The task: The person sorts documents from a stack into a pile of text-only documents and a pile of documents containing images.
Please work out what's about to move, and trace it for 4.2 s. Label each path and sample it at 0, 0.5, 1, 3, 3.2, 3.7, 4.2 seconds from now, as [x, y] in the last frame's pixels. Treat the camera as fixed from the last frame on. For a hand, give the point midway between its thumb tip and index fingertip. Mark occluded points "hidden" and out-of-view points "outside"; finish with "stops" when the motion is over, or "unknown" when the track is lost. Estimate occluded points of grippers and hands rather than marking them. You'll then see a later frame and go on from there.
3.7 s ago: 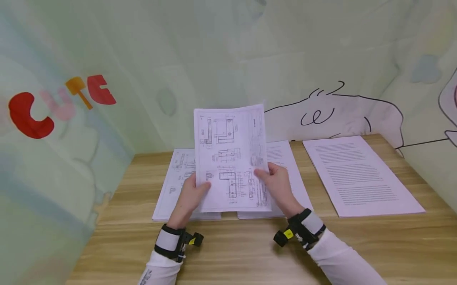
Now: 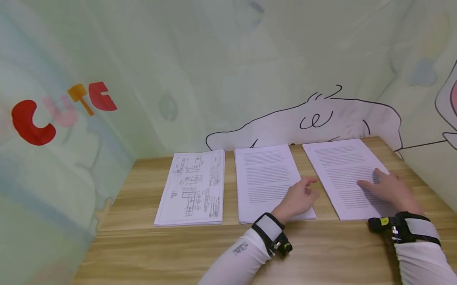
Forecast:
text-only sheet: [353, 176] [350, 176] [349, 174] [291, 154] [284, 155] [276, 162] [272, 177]
left hand: [323, 185] [327, 184] [326, 183] [281, 157] [268, 162] [253, 179] [245, 188]

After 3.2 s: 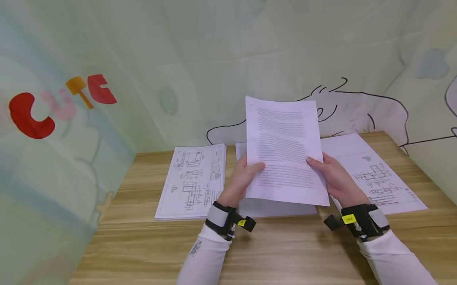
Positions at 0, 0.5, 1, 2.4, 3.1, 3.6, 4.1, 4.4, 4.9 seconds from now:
text-only sheet: [285, 151] [276, 159] [272, 173] stops
mostly blank sheet with small drawing: [361, 170] [361, 170] [361, 170] [351, 173] [352, 173] [347, 166] [328, 157] [307, 155] hidden
left hand: [269, 158] [254, 175] [246, 183] [305, 177] [319, 183] [321, 179] [304, 164] [291, 158] unknown
right hand: [311, 154] [302, 160] [302, 168] [368, 166] [367, 173] [370, 169] [349, 158] [328, 159] unknown

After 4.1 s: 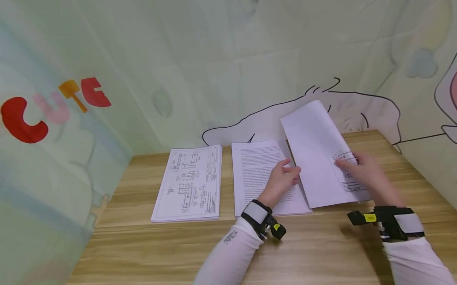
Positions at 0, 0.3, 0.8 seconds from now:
mostly blank sheet with small drawing: [323, 156] [302, 154] hidden
left hand: [300, 164] [286, 158] unknown
right hand: [343, 156] [323, 158] unknown

